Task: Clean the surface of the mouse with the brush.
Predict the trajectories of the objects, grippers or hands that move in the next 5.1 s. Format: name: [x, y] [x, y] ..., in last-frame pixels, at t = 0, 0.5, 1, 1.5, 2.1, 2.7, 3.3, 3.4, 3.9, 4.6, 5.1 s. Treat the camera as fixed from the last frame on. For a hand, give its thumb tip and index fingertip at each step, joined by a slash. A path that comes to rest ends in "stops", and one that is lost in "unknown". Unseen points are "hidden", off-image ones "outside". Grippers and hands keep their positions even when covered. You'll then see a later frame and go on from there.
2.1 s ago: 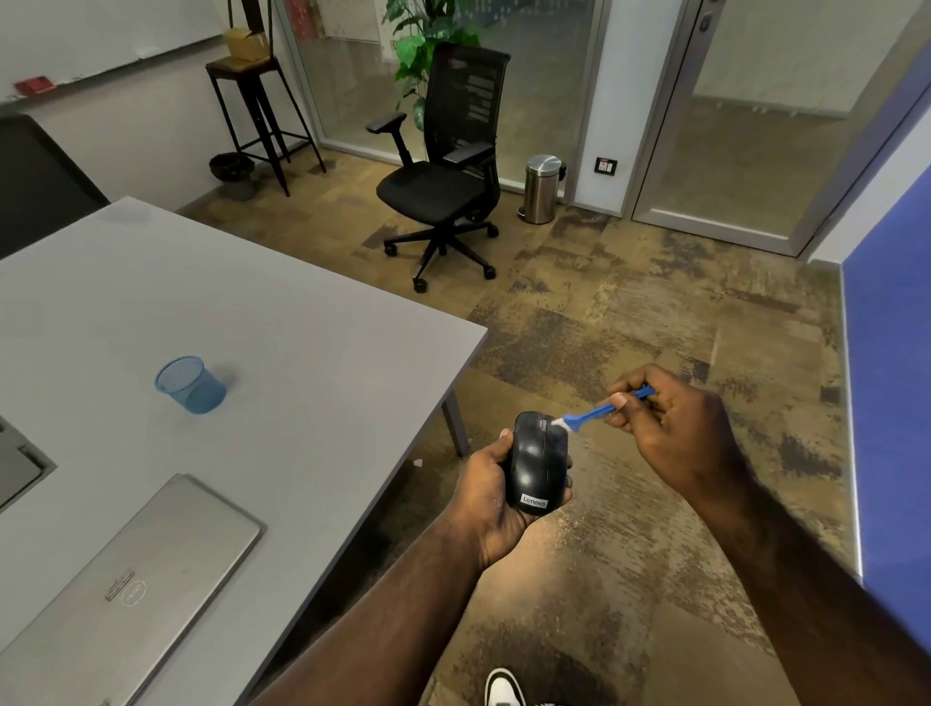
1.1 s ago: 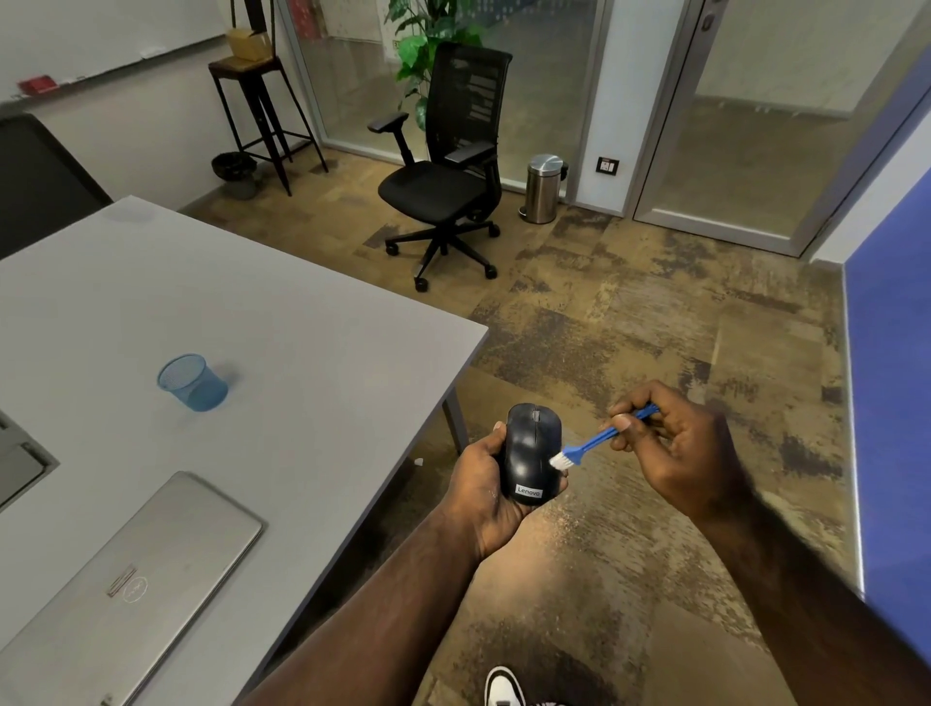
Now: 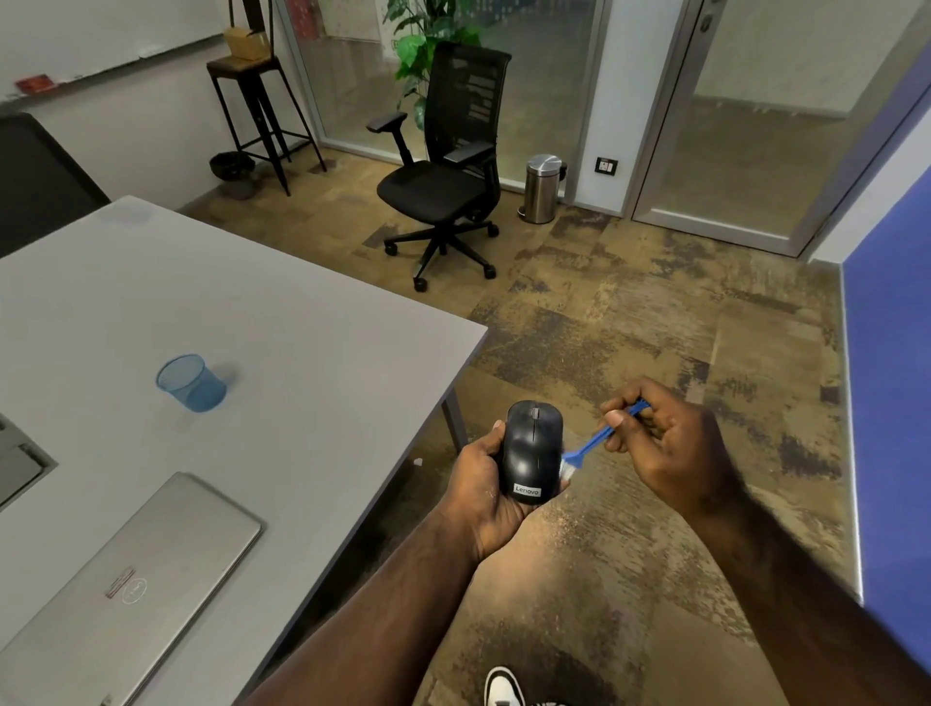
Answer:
black computer mouse: [531, 453] [532, 451] [537, 453] [541, 457] [553, 466] [554, 463] [548, 467] [549, 466] [549, 468] [546, 462] [535, 458]
small blue brush: [601, 435] [591, 417] [560, 456] [576, 407] [583, 401] [577, 463] [598, 409] [596, 402] [592, 393] [594, 424] [593, 439]
left hand: [502, 425]/[548, 434] [502, 426]/[551, 437] [508, 426]/[549, 434] [514, 427]/[553, 434] [528, 433]/[569, 447] [531, 433]/[570, 438] [526, 435]/[573, 447] [525, 435]/[571, 447] [528, 436]/[576, 447] [524, 430]/[576, 442] [514, 427]/[565, 436]
right hand: [612, 411]/[607, 412] [608, 397]/[603, 396] [578, 432]/[570, 427] [597, 396]/[586, 391] [600, 385]/[592, 385] [593, 436]/[581, 431] [613, 391]/[604, 389] [612, 389]/[604, 385] [606, 376]/[600, 375] [614, 406]/[603, 403] [612, 419]/[605, 414]

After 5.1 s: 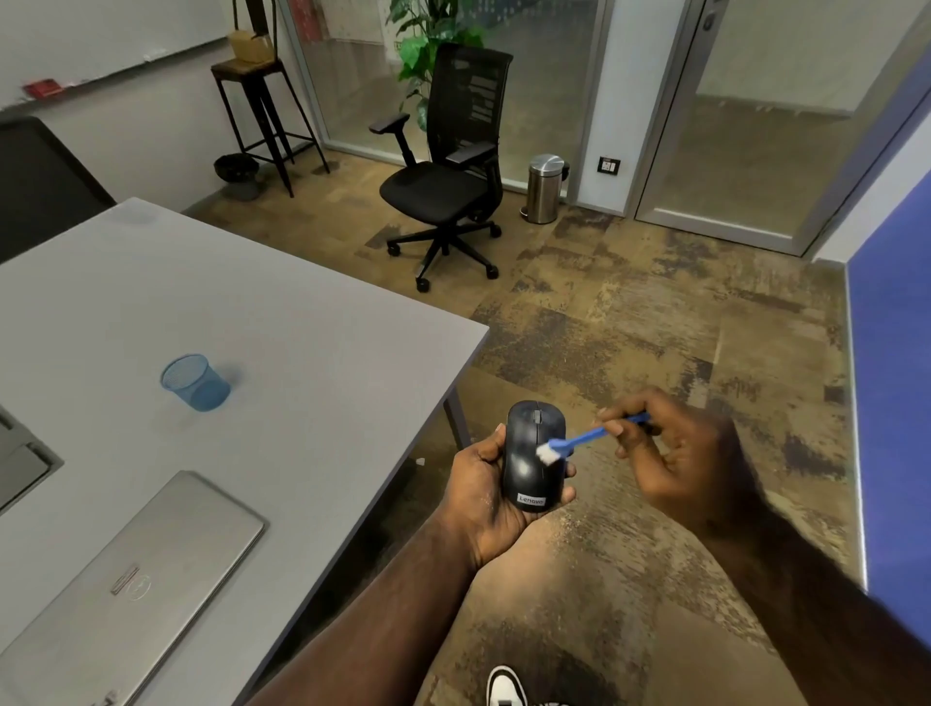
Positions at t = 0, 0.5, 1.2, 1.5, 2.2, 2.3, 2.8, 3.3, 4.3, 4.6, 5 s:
small blue brush: [591, 435] [596, 408] [580, 410] [593, 432] [590, 426] [604, 397] [594, 433] [575, 445] [552, 439] [557, 433] [559, 430]
left hand: [513, 425]/[564, 433] [515, 425]/[571, 438] [521, 428]/[571, 444] [512, 426]/[563, 438] [506, 427]/[559, 433] [506, 429]/[562, 434] [506, 424]/[556, 427] [495, 421]/[549, 427] [500, 418]/[537, 422] [503, 421]/[538, 424] [504, 420]/[544, 427]
right hand: [610, 416]/[603, 411] [618, 388]/[608, 382] [605, 389]/[594, 387] [613, 412]/[604, 408] [613, 408]/[603, 405] [627, 388]/[620, 384] [615, 410]/[607, 406] [597, 424]/[588, 418] [581, 433]/[567, 421] [587, 429]/[574, 419] [595, 422]/[580, 412]

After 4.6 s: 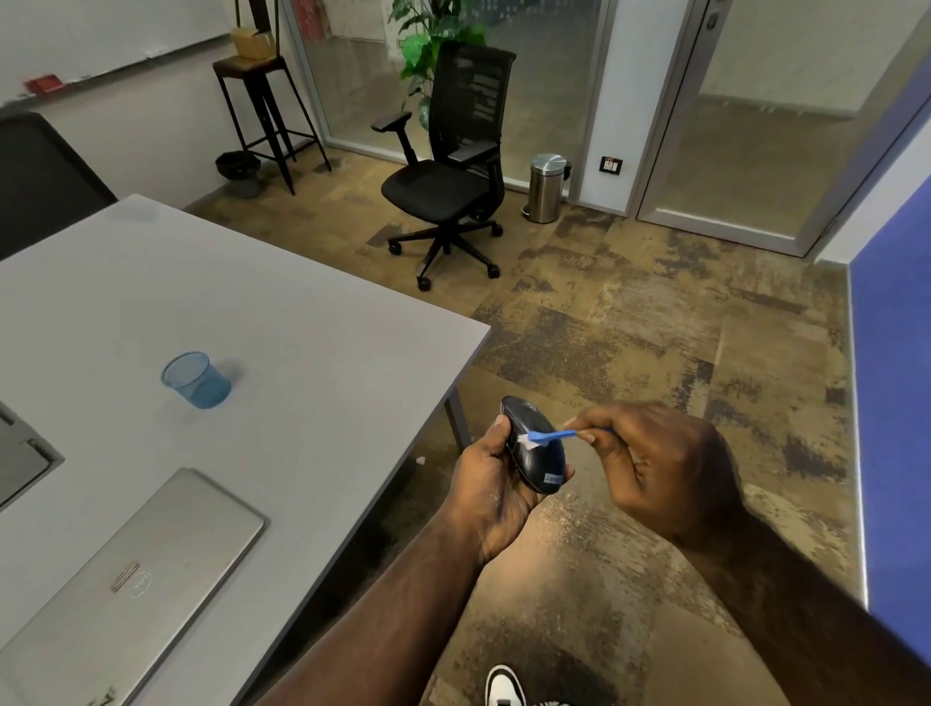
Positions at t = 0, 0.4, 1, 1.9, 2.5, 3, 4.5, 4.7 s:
black computer mouse: [534, 445] [535, 449] [548, 462] [558, 475] [560, 481] [554, 473] [530, 455] [524, 447]
small blue brush: [560, 434] [562, 430] [560, 413] [580, 401] [586, 408] [584, 402] [571, 424] [571, 417]
left hand: [505, 421]/[540, 424] [506, 420]/[546, 427] [527, 430]/[566, 437] [564, 447]/[579, 443] [571, 459]/[582, 437] [556, 450]/[571, 432] [507, 425]/[557, 430] [496, 422]/[550, 426]
right hand: [589, 429]/[577, 420] [598, 423]/[582, 413] [584, 403]/[574, 397] [584, 376]/[580, 374] [596, 379]/[591, 380] [598, 378]/[591, 375] [584, 397]/[576, 393] [589, 393]/[579, 388]

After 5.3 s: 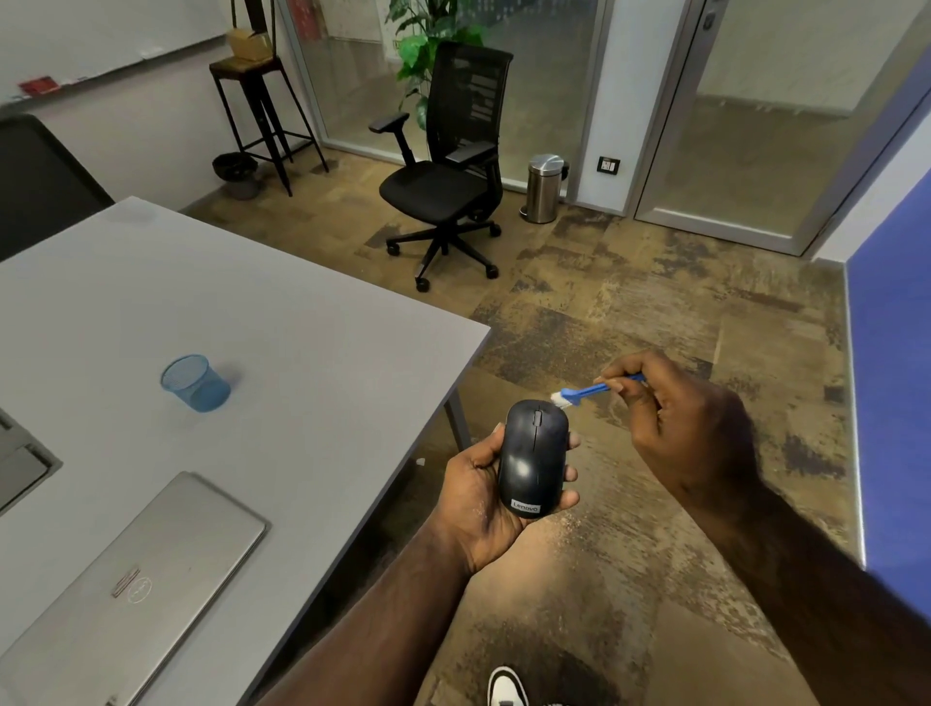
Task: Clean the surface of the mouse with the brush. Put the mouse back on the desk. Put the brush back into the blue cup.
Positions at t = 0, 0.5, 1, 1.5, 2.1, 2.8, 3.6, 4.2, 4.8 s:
black computer mouse: [534, 459] [507, 447] [348, 468] [226, 463] [249, 451] [286, 445] stops
small blue brush: [595, 389] [550, 440] [455, 368] [278, 371] [245, 399] [287, 407] [287, 400] [203, 352] [191, 376]
left hand: [509, 428]/[562, 428] [483, 421]/[535, 421] [319, 444]/[366, 433] [208, 453]/[224, 448] [234, 447]/[240, 443] [274, 448]/[273, 446] [256, 452]/[252, 454] [147, 517]/[135, 516] [157, 548]/[138, 536]
right hand: [623, 375]/[611, 370] [566, 420]/[556, 414] [479, 374]/[475, 372] [284, 386]/[270, 393] [257, 414]/[248, 417] [295, 417]/[292, 421] [298, 409]/[296, 409] [207, 365]/[205, 365] [190, 367]/[198, 364]

